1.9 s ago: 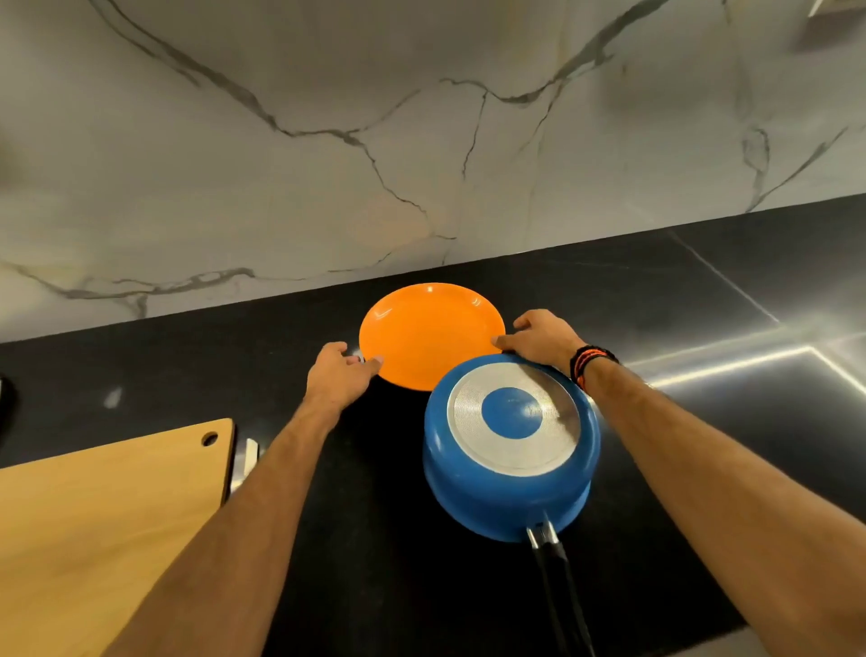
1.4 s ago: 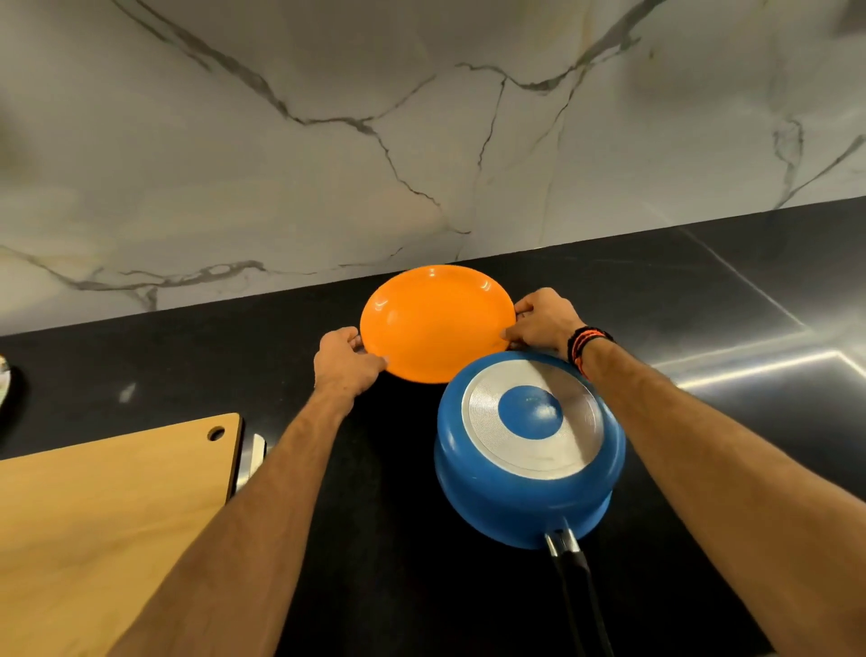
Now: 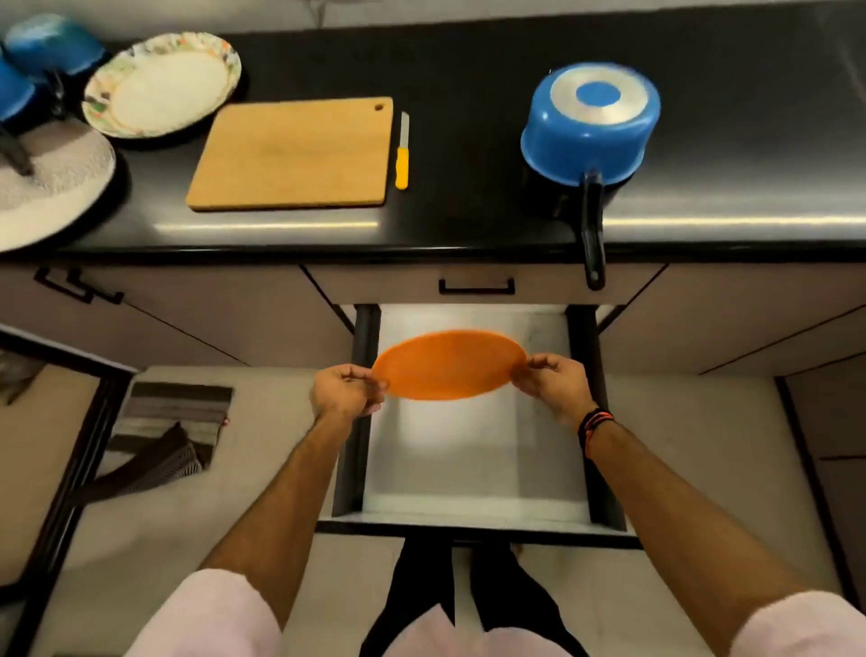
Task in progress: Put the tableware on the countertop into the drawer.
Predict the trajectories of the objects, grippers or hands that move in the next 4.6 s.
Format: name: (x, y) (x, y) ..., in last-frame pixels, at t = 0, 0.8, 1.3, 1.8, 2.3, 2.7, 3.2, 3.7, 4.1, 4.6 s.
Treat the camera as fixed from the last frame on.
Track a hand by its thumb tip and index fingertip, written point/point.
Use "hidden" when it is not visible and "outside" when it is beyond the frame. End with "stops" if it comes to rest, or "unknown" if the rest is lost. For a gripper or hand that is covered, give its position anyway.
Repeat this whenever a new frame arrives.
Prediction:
orange plate: (449, 364) (471, 404) (469, 410) (469, 410) (469, 409) (461, 415) stops
left hand: (383, 388)/(375, 380) (426, 411)/(417, 398) (435, 417)/(431, 405) (438, 417)/(432, 406) (443, 418)/(422, 406) (406, 371)/(377, 361) (67, 319)/(62, 322) outside outside outside
right hand: (518, 375)/(520, 369) (518, 410)/(534, 394) (509, 417)/(515, 399) (509, 418)/(513, 401) (503, 420)/(513, 404) (473, 381)/(488, 353) (219, 300)/(241, 271) (38, 220)/(72, 205) (69, 152)/(105, 145) (85, 131)/(110, 143)

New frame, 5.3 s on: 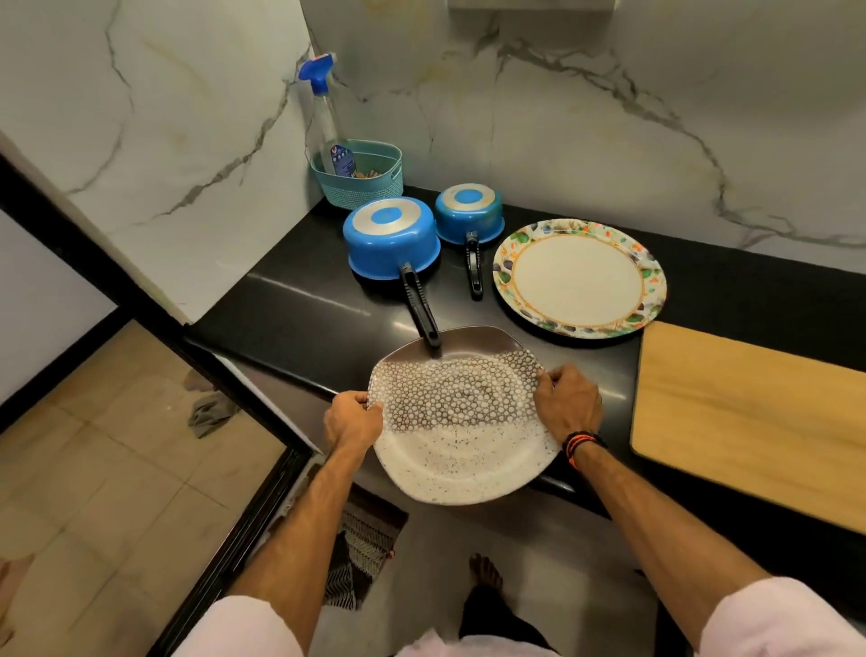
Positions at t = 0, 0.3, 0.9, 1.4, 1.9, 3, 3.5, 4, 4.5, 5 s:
brown and white speckled plate: (461, 416) (481, 512) outside outside outside outside outside outside outside outside
left hand: (382, 401)/(371, 398) (386, 493)/(375, 483) outside outside outside outside outside outside outside outside
right hand: (544, 369)/(550, 381) (580, 470)/(584, 481) outside outside outside outside outside outside outside outside

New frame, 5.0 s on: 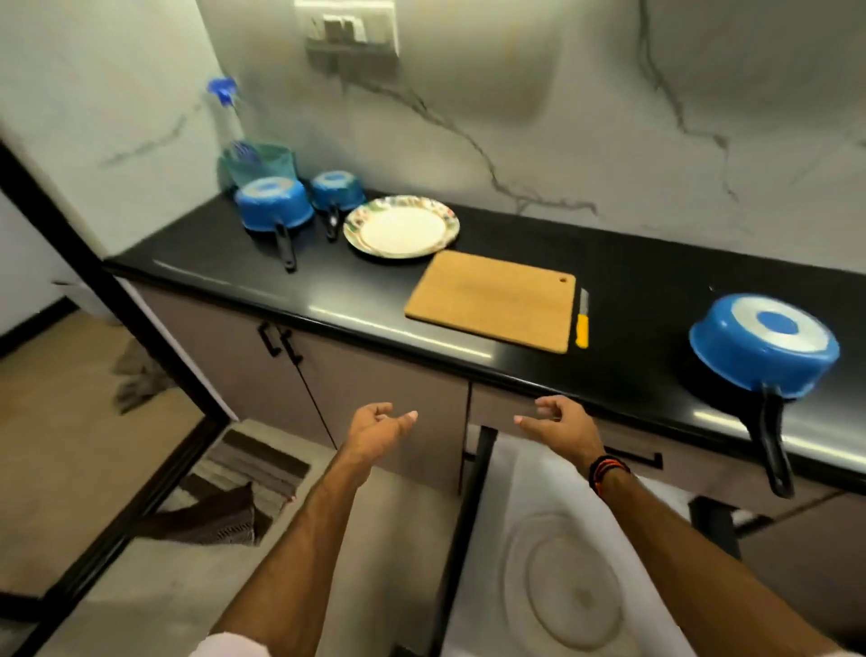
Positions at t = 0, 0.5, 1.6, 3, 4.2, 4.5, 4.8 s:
round plate with colorful rim: (401, 226) (401, 226) (403, 233) (384, 263) (570, 574) (603, 568) (625, 556)
left hand: (414, 413)/(392, 406) (317, 299)/(307, 301) (361, 224)/(357, 229) (321, 255)/(326, 250) (466, 539)/(476, 533) (492, 542)/(496, 531) (512, 533)/(516, 526)
right hand: (515, 423)/(535, 408) (422, 299)/(444, 295) (444, 230)/(461, 231) (448, 261)/(454, 257) (698, 639)/(692, 609) (721, 638)/(729, 619) (738, 627)/(750, 623)

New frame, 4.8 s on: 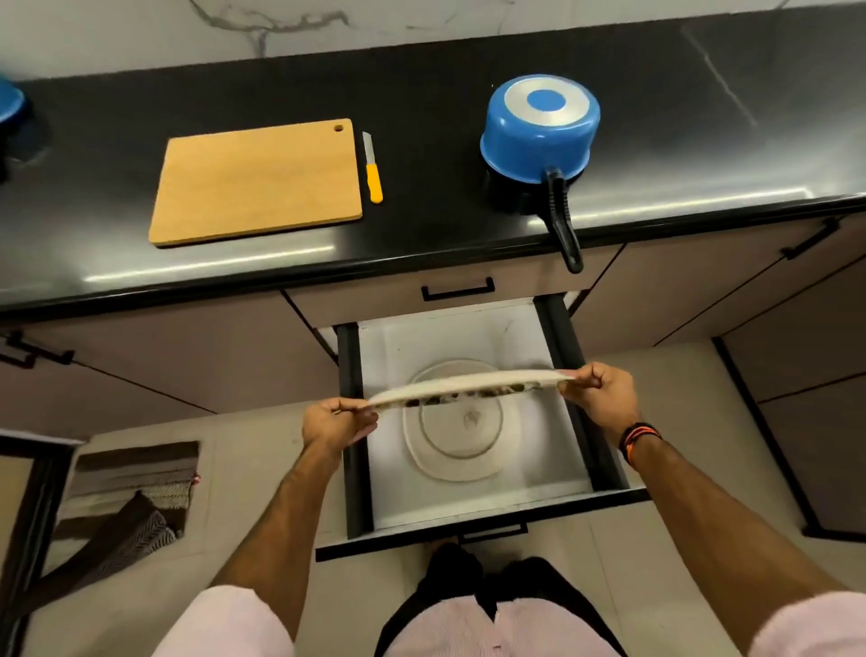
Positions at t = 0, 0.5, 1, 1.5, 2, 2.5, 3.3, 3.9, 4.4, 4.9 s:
round plate with colorful rim: (467, 387) (484, 411) (473, 399) (461, 421) stops
shallow drawer with black handle: (467, 420) (467, 420) (467, 420) (467, 420) (467, 420) (467, 420) (477, 424) (477, 419) (462, 371) (454, 338)
left hand: (367, 421)/(367, 412) (389, 414)/(373, 402) (407, 417)/(392, 401) (415, 431)/(400, 422) (414, 430)/(402, 422) (429, 433)/(400, 423) (470, 538)/(436, 513) (457, 584)/(432, 504) (441, 484)/(420, 413) (427, 402)/(410, 338)
right hand: (562, 395)/(567, 388) (581, 391)/(570, 377) (531, 387)/(539, 374) (504, 414)/(511, 404) (503, 411)/(511, 401) (500, 412)/(521, 398) (536, 522)/(544, 493) (550, 569)/(544, 492) (523, 466)/(520, 400) (501, 387)/(502, 327)

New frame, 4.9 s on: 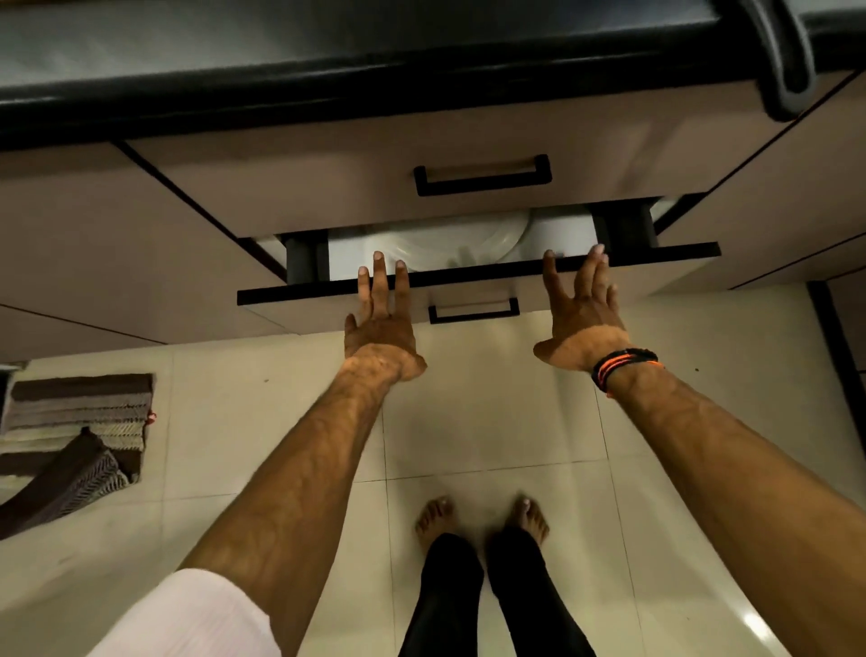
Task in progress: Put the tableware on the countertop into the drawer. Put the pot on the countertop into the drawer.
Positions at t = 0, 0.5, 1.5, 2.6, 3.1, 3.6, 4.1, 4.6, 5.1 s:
shallow drawer with black handle: (471, 264) (471, 252) (462, 236) stops
deep drawer with black handle: hidden (468, 295) (468, 295) (462, 304) (462, 304) (460, 300) (455, 283) (460, 307) (463, 327)
left hand: (421, 365)/(397, 261) (428, 237)/(424, 223) (436, 338)/(426, 290) (446, 349)/(443, 320) (408, 314)/(414, 280) (415, 312)/(419, 282) (440, 337)/(442, 305) (447, 378)/(447, 347) (433, 370)/(441, 354)
right hand: (540, 349)/(552, 251) (542, 231)/(556, 220) (521, 335)/(522, 286) (473, 352)/(471, 317) (495, 302)/(495, 275) (484, 353)/(474, 320) (468, 323)/(468, 305) (474, 352)/(468, 337) (505, 359)/(507, 352)

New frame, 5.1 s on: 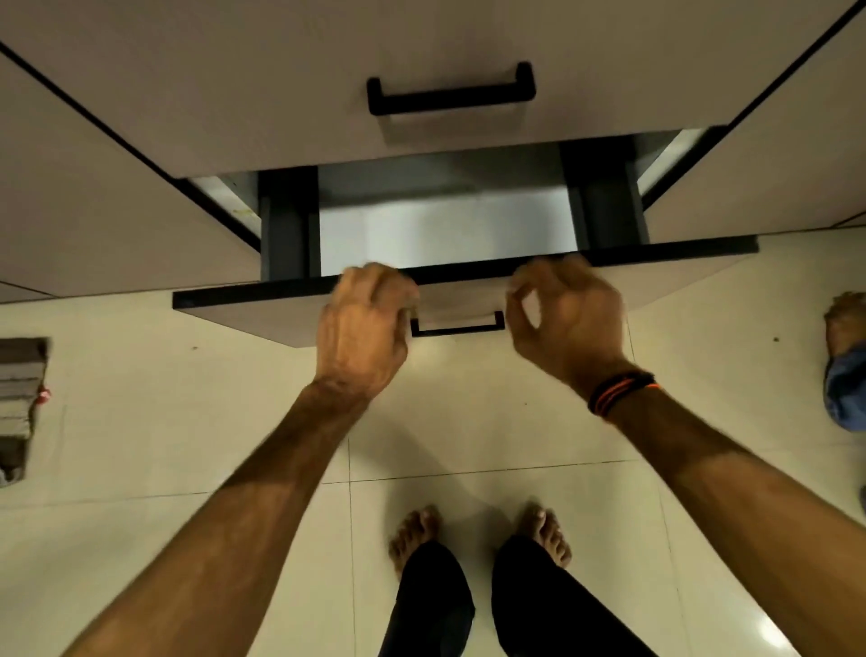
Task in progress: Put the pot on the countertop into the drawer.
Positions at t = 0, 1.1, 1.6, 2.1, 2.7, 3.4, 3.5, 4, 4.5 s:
deep drawer with black handle: (451, 251) (469, 355) (467, 385) (468, 374) stops
left hand: (397, 314)/(409, 286) (382, 564)/(392, 487) (384, 611)/(392, 530) outside/(378, 533) unknown
right hand: (518, 294)/(522, 281) (577, 529)/(581, 496) (575, 574)/(582, 534) (624, 644)/(656, 520) unknown

